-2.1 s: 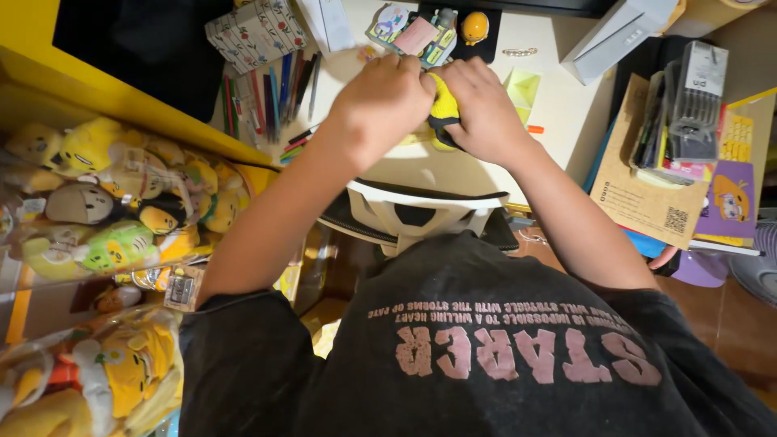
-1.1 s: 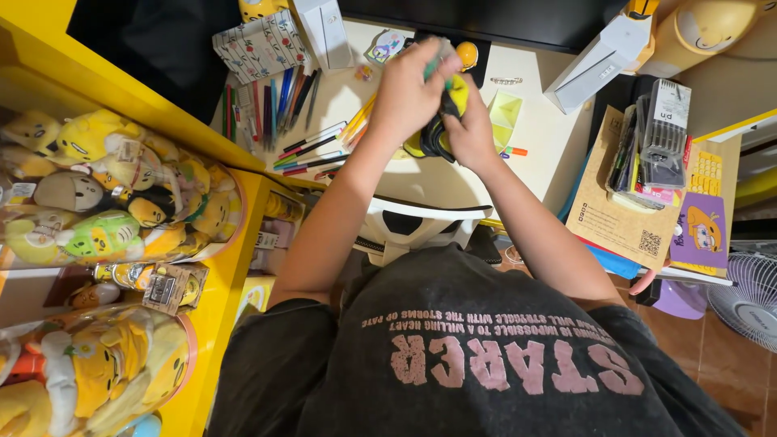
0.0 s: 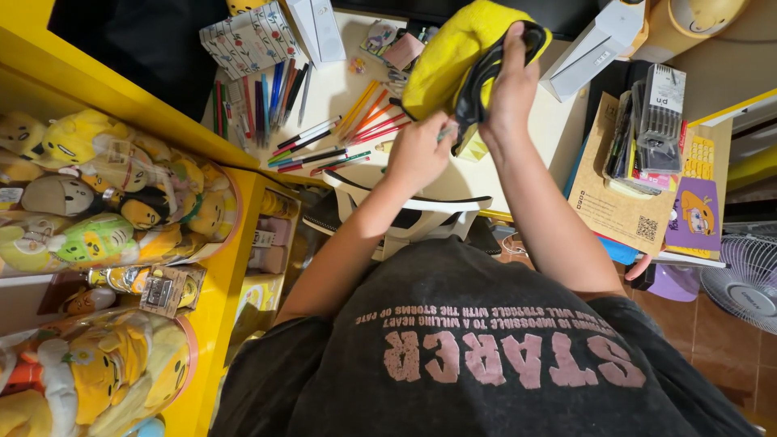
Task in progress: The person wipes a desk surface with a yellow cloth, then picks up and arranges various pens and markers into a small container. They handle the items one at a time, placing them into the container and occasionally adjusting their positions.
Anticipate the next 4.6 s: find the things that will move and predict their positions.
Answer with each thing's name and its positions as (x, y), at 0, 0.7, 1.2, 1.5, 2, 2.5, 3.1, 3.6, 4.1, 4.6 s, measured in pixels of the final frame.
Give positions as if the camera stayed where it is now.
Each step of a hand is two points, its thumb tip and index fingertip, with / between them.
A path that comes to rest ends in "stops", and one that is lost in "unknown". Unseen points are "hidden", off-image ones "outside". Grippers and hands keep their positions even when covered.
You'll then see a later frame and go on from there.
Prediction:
yellow and black cloth: (467, 63) (444, 90) (454, 92) (474, 105) (441, 132) (440, 127) (440, 114) (502, 84) (467, 97) (481, 95)
green pen: (489, 43) (497, 43) (505, 42) (426, 71) (274, 19) (348, 98) stops
green pen: hidden hidden hidden hidden hidden hidden hidden (480, 91) (517, 54) (533, 54)
left hand: (457, 130)/(447, 131) (448, 127)/(447, 122) (449, 108)/(447, 107) (448, 72)/(432, 67) (295, 15)/(300, 19) (339, 116)/(347, 99) (363, 57)/(358, 42) (478, 102)/(477, 50) (462, 143)/(459, 150) (473, 157)/(469, 165)
right hand: (519, 30)/(502, 34) (486, 58)/(472, 63) (487, 63)/(477, 73) (454, 122)/(454, 79) (453, 134)/(450, 103) (448, 124)/(448, 113) (453, 108)/(456, 95) (511, 64)/(498, 73) (517, 64)/(510, 69) (528, 62)/(510, 81)

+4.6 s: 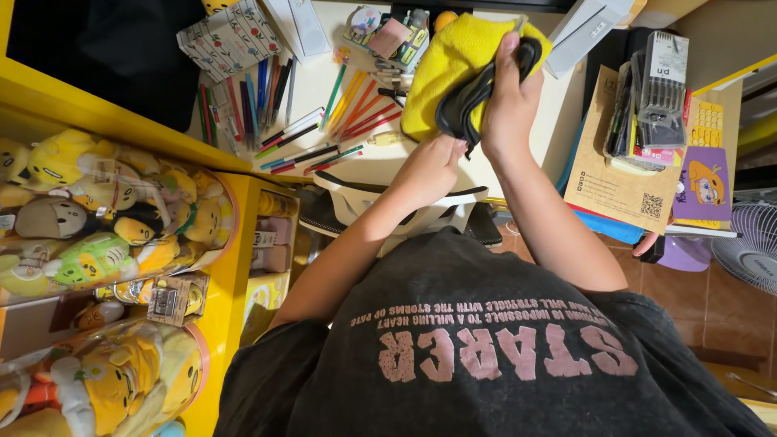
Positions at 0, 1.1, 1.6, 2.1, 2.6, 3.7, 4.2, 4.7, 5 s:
yellow and black cloth: (464, 78) (453, 96) (471, 91) (459, 119) (622, 64) (534, 112) stops
green pen: (515, 32) (506, 39) (522, 36) (422, 69) (327, 49) (355, 75) (343, 94) (375, 93) (390, 42)
bunch of red pens: (370, 121) (370, 121) (370, 121) (370, 121) (370, 121) (370, 121) (357, 121) (389, 100) (406, 74)
left hand: (463, 141)/(460, 149) (469, 135)/(472, 121) (465, 121)/(463, 92) (442, 50)/(434, 69) (336, 42)/(335, 48) (345, 103)/(350, 96) (327, 114)/(333, 112) (361, 105)/(359, 101) (379, 56)/(378, 44)
right hand: (509, 40)/(494, 61) (503, 51)/(490, 63) (501, 54)/(490, 66) (456, 119)/(454, 87) (650, 40)/(666, 16) (388, 109)/(377, 103) (385, 111)/(379, 102) (420, 93)/(417, 80) (450, 93)/(447, 79)

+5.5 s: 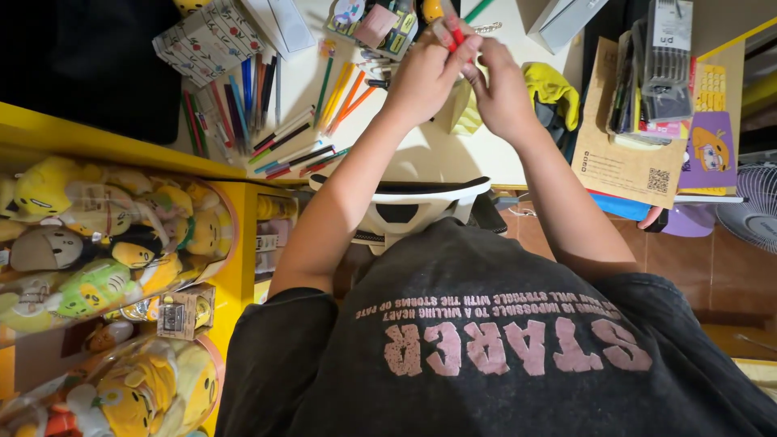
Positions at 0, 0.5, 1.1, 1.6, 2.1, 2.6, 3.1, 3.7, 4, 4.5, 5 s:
green pen: (323, 87) (323, 87) (323, 87) (323, 87) (323, 87) (323, 87) (323, 87) (323, 87) (323, 87) (319, 69) (373, 59)
green pen: (476, 12) (531, 31) (534, 59) (515, 100) (505, 85) (499, 73) (503, 72) (508, 81) (487, 42) (461, 31) (467, 54)
bunch of red pens: (452, 34) (453, 74) (470, 86) (473, 81) (478, 89) (477, 68) (478, 86) (348, 85) (307, 85) (296, 102) (371, 59)
pale yellow-green pen holder: (464, 109) (464, 109) (464, 109) (464, 109) (464, 109) (477, 94) (478, 92) (475, 84) (471, 77) (461, 71) (464, 76)
left hand: (472, 41)/(470, 46) (465, 72)/(465, 73) (475, 86)/(480, 79) (468, 93)/(484, 74) (469, 93)/(482, 76) (461, 92)/(476, 73) (472, 96)/(492, 68) (394, 32)/(402, 14) (319, 91)/(310, 88) (316, 94)/(305, 92) (381, 64)/(373, 51)
right hand: (466, 62)/(469, 36) (534, 13)/(536, 14) (512, 67)/(526, 16) (492, 89)/(487, 70) (485, 97)/(483, 75) (492, 99)/(482, 70) (489, 94)/(486, 81) (505, 87)/(495, 66) (491, 80)/(483, 70) (485, 81)/(473, 64) (468, 74)/(469, 68)

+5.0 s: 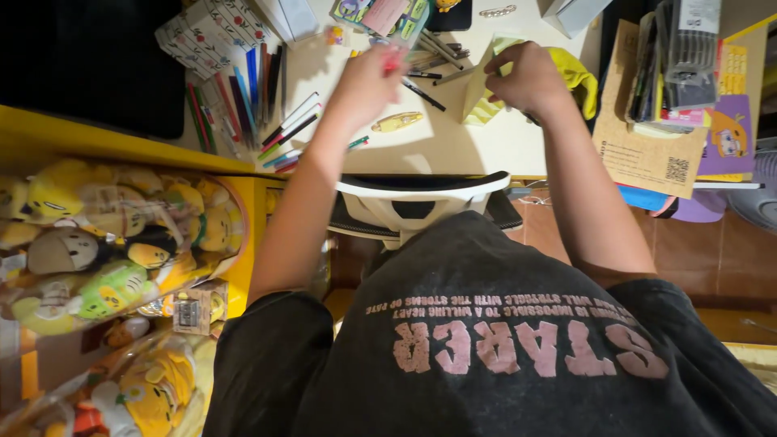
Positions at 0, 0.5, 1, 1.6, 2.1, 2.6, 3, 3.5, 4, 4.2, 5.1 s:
green pen: (396, 60) (504, 52) hidden hidden (501, 87) stops
bunch of red pens: (391, 66) (454, 96) (505, 95) (503, 105) (494, 95) (500, 108) (497, 99) (491, 64) (605, 16) outside (632, 28)
pair of yellow pens: (355, 91) (355, 91) (355, 91) (355, 91) (355, 91) (355, 91) (355, 91) (355, 91) (355, 91) (355, 91) (345, 57)
pale yellow-green pen holder: (488, 83) (504, 94) (517, 63) (521, 70) (518, 88) (515, 75) (516, 82) (501, 79) stops
left hand: (401, 71)/(393, 57) (491, 83)/(485, 71) (538, 87)/(539, 67) (522, 118)/(532, 87) (510, 114)/(506, 84) (515, 114)/(526, 98) (510, 110)/(518, 87) (504, 90)/(497, 21) (401, 58)/(396, 32) (356, 95)/(340, 87) (348, 84)/(336, 80)
right hand: (492, 81)/(492, 74) (523, 77)/(524, 49) (531, 80)/(533, 69) (525, 86)/(513, 67) (535, 93)/(529, 59) (518, 98)/(514, 74) (525, 94)/(515, 68) (555, 79)/(569, 35) outside outside (629, 23)/(634, 22)

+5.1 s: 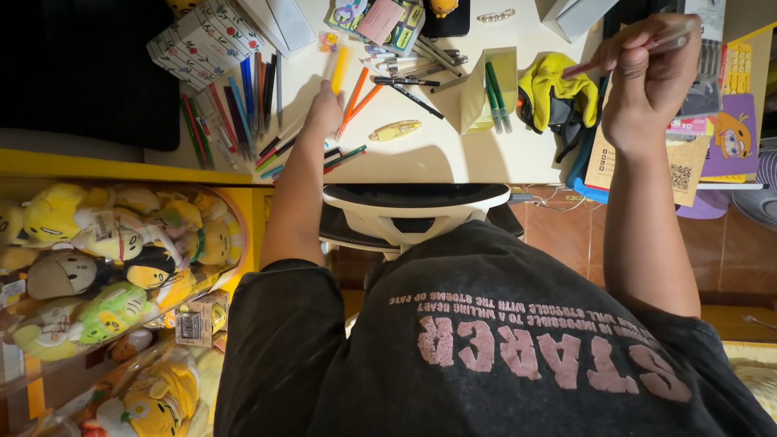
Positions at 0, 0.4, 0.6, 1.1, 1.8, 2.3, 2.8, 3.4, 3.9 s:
bunch of red pens: (631, 53) (639, 81) (636, 85) (641, 81) (577, 112) (647, 98) (634, 70) (585, 81) (593, 101)
pair of yellow pens: (339, 73) (347, 79) (347, 83) (330, 78) (560, 152) (596, 156) (581, 140) (567, 131) (489, 125)
pair of orange pens: (357, 100) (364, 91) (363, 94) (334, 78) (533, 122) (543, 147) (543, 138) (546, 122) (541, 135)
left hand: (343, 96)/(330, 91) (361, 115)/(337, 98) (358, 119)/(339, 107) (339, 101)/(330, 108) (515, 137)/(522, 145) (542, 147)/(537, 160) (539, 127)/(540, 138) (527, 108)/(545, 117) (461, 136)/(450, 113)
right hand: (628, 49)/(633, 46) (640, 71)/(643, 72) (639, 70)/(642, 72) (651, 75)/(650, 71) (541, 122)/(556, 110) (551, 128)/(548, 121) (545, 107)/(542, 99) (537, 92)/(544, 79) (524, 157)/(514, 116)

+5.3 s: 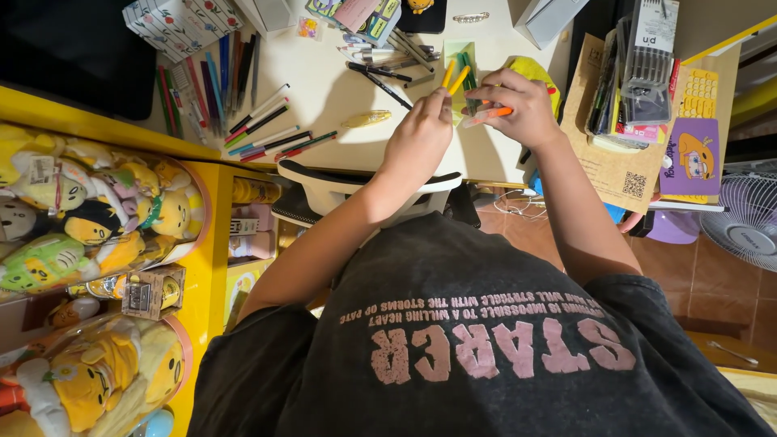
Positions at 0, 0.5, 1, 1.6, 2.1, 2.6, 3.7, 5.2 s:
bunch of red pens: (516, 100) (516, 99) (504, 94) (492, 88) (484, 82) (565, 69) (488, 10) (500, 18)
pair of yellow pens: (453, 80) (448, 82) (455, 73) (455, 74) (453, 70) (458, 102) stops
pair of orange pens: (498, 112) (495, 111) (493, 110) (500, 99) (495, 97) (556, 81) (502, 38) (551, 10)
left hand: (434, 122)/(440, 97) (445, 118)/(444, 107) (467, 140)/(458, 108) (471, 124)/(465, 96) (450, 109)/(464, 93) (459, 131)/(469, 40) (472, 31)/(474, 45) (486, 41)/(482, 7)
right hand: (469, 125)/(472, 96) (468, 113)/(469, 92) (466, 113)/(470, 90) (480, 98)/(479, 85) (473, 97)/(470, 82) (509, 75)/(523, 54) outside outside

